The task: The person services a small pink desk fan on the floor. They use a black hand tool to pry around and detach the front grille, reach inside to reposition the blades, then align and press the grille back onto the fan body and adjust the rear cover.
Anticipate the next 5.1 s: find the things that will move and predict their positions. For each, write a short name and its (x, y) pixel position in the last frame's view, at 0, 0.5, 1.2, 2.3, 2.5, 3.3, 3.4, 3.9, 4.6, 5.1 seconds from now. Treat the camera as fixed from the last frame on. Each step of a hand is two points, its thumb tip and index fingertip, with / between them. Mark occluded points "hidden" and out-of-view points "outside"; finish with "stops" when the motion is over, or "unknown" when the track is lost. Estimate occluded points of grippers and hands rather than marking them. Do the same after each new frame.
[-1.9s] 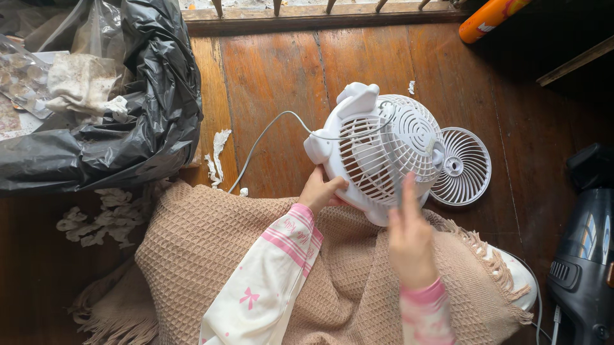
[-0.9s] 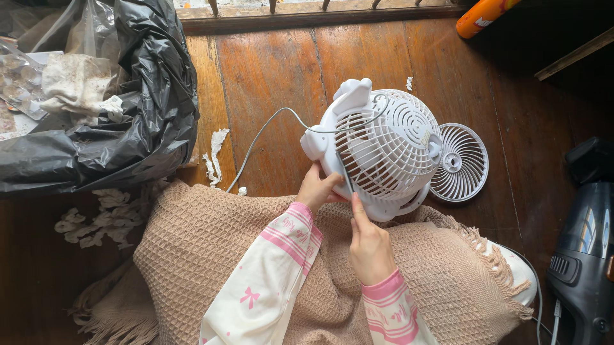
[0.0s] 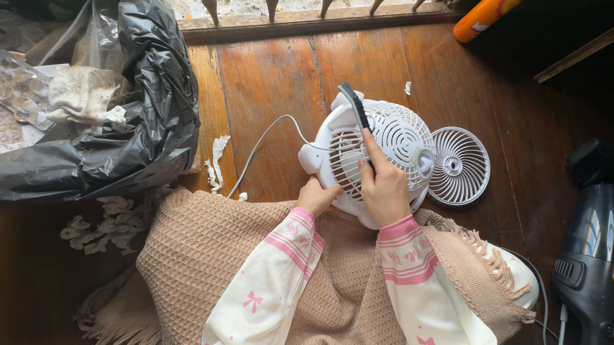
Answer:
black cleaning brush tool: (362, 119) (413, 127) (450, 140) (354, 181) (335, 181) (340, 193) (352, 192) (348, 189) (351, 191) (375, 182)
left hand: (342, 187)/(327, 176) (337, 141)/(314, 120) (318, 119)/(321, 140) (318, 126)/(316, 148) stops
right hand: (364, 161)/(369, 128) (389, 165)/(417, 138) (411, 167)/(450, 144) (357, 226)/(359, 193) (343, 225)/(343, 195) (348, 235)/(351, 203) (356, 241)/(358, 209) (356, 237)/(357, 205) (361, 236)/(360, 205) (382, 237)/(384, 202)

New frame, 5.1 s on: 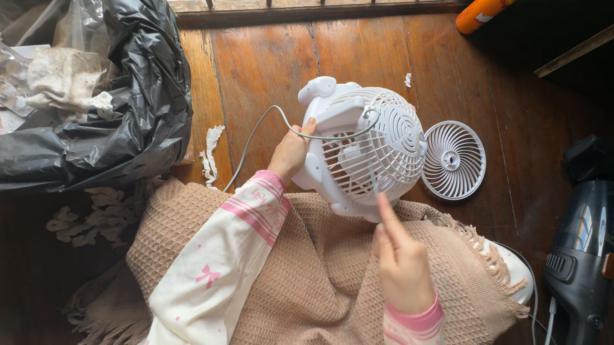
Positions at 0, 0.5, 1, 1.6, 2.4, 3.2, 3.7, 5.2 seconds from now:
pink and white desk fan: (361, 149) (361, 149) (359, 151) (360, 152) (358, 152) (350, 151) (350, 150) (320, 120)
black cleaning brush tool: (373, 176) (377, 172) (324, 174) (307, 144) (383, 182) (328, 190) (360, 184) (401, 144)
left hand: (312, 119)/(309, 142) (312, 120)/(309, 144) (303, 122)/(307, 142) (300, 126)/(309, 135) (299, 124)/(307, 136) (291, 115)/(305, 128) (293, 118)/(306, 129) (321, 187)/(328, 166)
right hand: (378, 232)/(382, 196) (380, 221)/(383, 188) (334, 217)/(333, 187) (315, 188)/(314, 160) (379, 233)/(389, 200) (349, 235)/(343, 206) (377, 227)/(375, 199) (374, 165)/(395, 152)

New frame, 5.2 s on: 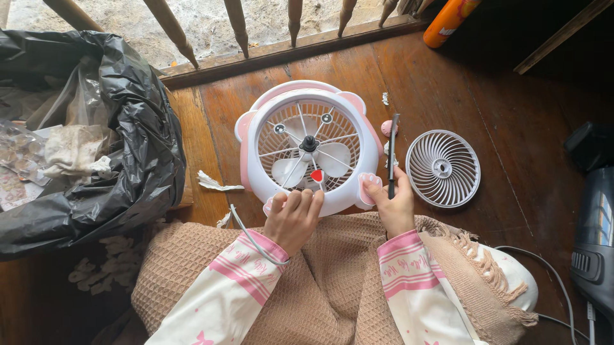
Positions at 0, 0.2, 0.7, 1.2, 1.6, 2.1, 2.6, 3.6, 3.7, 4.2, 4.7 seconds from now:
pink and white desk fan: (308, 148) (313, 150) (314, 152) (311, 153) (310, 152) (310, 152) (314, 154) (320, 152) (316, 152) (325, 152) (331, 150)
black cleaning brush tool: (391, 158) (396, 164) (392, 168) (388, 169) (387, 169) (385, 168) (348, 206) (298, 193) (299, 202) (279, 187) (288, 175)
left hand: (316, 211)/(318, 190) (305, 217)/(315, 188) (312, 219)/(305, 217) (318, 187)/(316, 182) (318, 183)/(316, 180) (305, 182)/(309, 178) (280, 183)/(258, 159) (257, 186)/(249, 170) (253, 187)/(248, 173) (259, 175)/(257, 158) (267, 173)/(267, 158)
right hand: (367, 183)/(388, 167) (373, 187)/(391, 171) (371, 191)/(388, 175) (367, 193)/(380, 175) (367, 194)/(380, 177) (365, 193)/(380, 175) (375, 233)/(367, 218) (327, 213)/(319, 197) (327, 224)/(319, 210) (307, 205)/(303, 191) (318, 192)/(311, 180)

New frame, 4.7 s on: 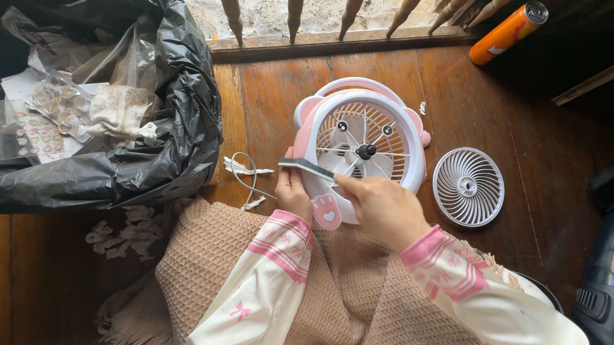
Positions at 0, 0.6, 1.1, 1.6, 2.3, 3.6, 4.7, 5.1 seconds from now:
pink and white desk fan: (360, 151) (358, 153) (356, 154) (360, 159) (352, 157) (345, 156) stops
black cleaning brush tool: (318, 171) (333, 135) (357, 109) (360, 90) (441, 139) (462, 162) (434, 146) (440, 154)
small crumpled white tissue: (424, 172) (424, 172) (424, 172) (424, 172) (424, 172) (424, 172) (424, 172) (435, 142)
left hand: (292, 165)/(292, 149) (324, 176)/(291, 149) (320, 178)/(288, 151) (324, 179)/(292, 150) (314, 180)/(282, 156) (310, 183)/(278, 154) (304, 187)/(271, 159) (305, 187)/(273, 158)
right hand: (345, 192)/(339, 179) (354, 156)/(345, 146) (373, 130)/(371, 121) (381, 98)/(373, 89) (461, 150)/(457, 143) (462, 168)/(456, 162) (415, 162)/(420, 161) (430, 141)/(432, 143)

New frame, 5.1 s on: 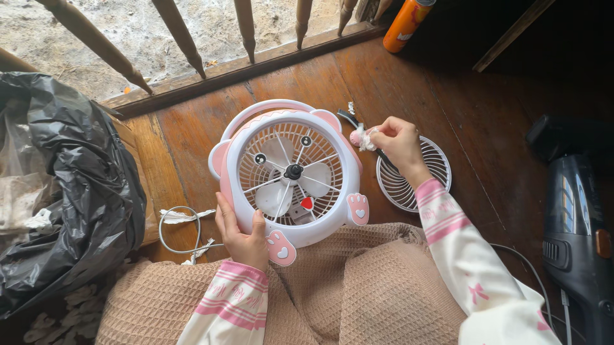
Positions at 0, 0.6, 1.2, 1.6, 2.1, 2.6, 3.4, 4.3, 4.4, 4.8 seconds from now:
pink and white desk fan: (289, 175) (292, 174) (298, 173) (299, 172) (300, 173) (300, 173) (302, 172) (304, 170) stops
small crumpled white tissue: (366, 139) (307, 140) (312, 137) (313, 135) (308, 141) (324, 136) (264, 156) (272, 154) (268, 156) (257, 159)
left hand: (258, 213)/(218, 192) (264, 213)/(224, 193) (271, 213)/(230, 189) (272, 213)/(232, 189) (273, 213)/(234, 189) (274, 211)/(234, 188) (278, 209)/(238, 186) (282, 209)/(241, 184) stops
right hand: (371, 135)/(374, 136) (309, 143)/(312, 140) (317, 138)/(321, 126) (322, 135)/(327, 125) (321, 138)/(327, 130) (334, 135)/(345, 125) (272, 157)/(273, 151) (282, 150)/(281, 150) (280, 153)/(280, 151) (272, 154)/(272, 150)

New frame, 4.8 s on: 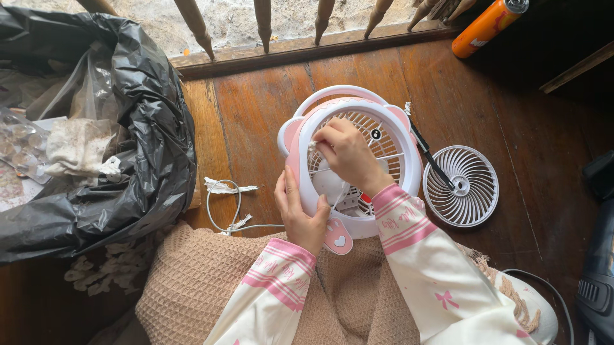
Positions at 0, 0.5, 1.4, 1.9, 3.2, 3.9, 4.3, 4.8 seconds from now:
small crumpled white tissue: (313, 145) (297, 180) (300, 129) (292, 151) hidden hidden (288, 145) hidden
left hand: (323, 199)/(286, 166) (326, 197)/(279, 173) (336, 195)/(289, 171) stops
right hand: (320, 142)/(320, 138) (304, 179)/(301, 174) (301, 130)/(305, 126) (297, 142)/(294, 136) (302, 145)/(303, 145) (303, 152)/(306, 151) (299, 159)/(302, 157) (306, 129)/(307, 129)

